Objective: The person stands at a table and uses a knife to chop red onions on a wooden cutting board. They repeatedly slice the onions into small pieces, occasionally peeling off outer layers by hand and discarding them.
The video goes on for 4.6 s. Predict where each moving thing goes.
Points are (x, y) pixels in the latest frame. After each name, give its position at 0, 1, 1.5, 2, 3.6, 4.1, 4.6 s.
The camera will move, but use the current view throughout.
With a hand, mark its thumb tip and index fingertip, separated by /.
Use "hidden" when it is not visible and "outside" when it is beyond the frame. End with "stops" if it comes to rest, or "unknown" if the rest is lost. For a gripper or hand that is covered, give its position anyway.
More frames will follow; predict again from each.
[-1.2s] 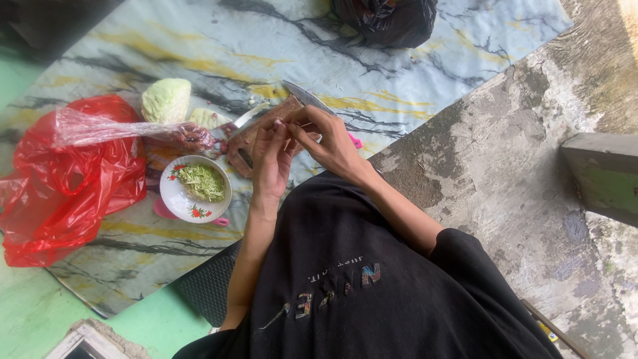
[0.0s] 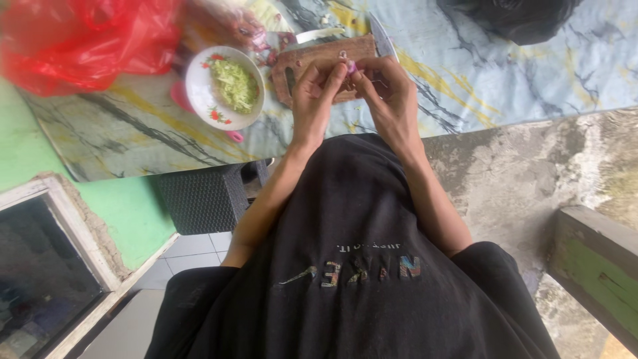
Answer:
small red onion: (350, 67) (348, 82) (341, 72) (340, 78) (288, 86) (291, 95) (313, 77)
left hand: (341, 69)/(348, 60) (344, 89)/(346, 71) (337, 84)/(337, 65) (339, 86)/(336, 73) (290, 93)/(283, 86) (294, 100)/(289, 94) (312, 80)/(309, 75)

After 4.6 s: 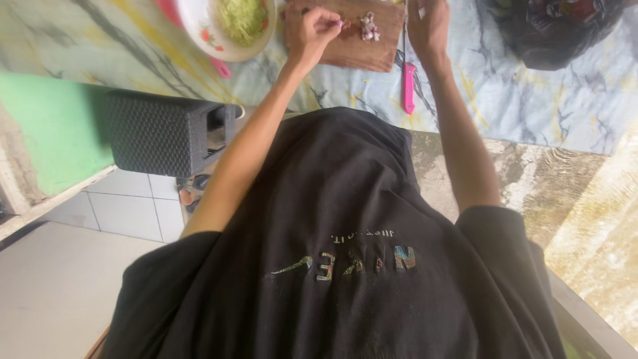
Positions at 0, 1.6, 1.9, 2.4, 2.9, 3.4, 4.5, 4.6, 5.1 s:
small red onion: (340, 24) hidden hidden (332, 27) (342, 26) (344, 16) (325, 17) stops
knife with pink handle: (407, 55) (349, 64) (350, 59) (405, 58) (429, 22) (429, 29) (398, 23) (396, 23) (373, 40)
left hand: (338, 26)/(336, 19) (335, 27)/(329, 25) (337, 31)/(330, 24) (339, 29)/(334, 24) (343, 29)/(340, 23) (345, 21)/(343, 12) (324, 21)/(325, 11) (325, 21)/(324, 12) (337, 21)/(328, 13)

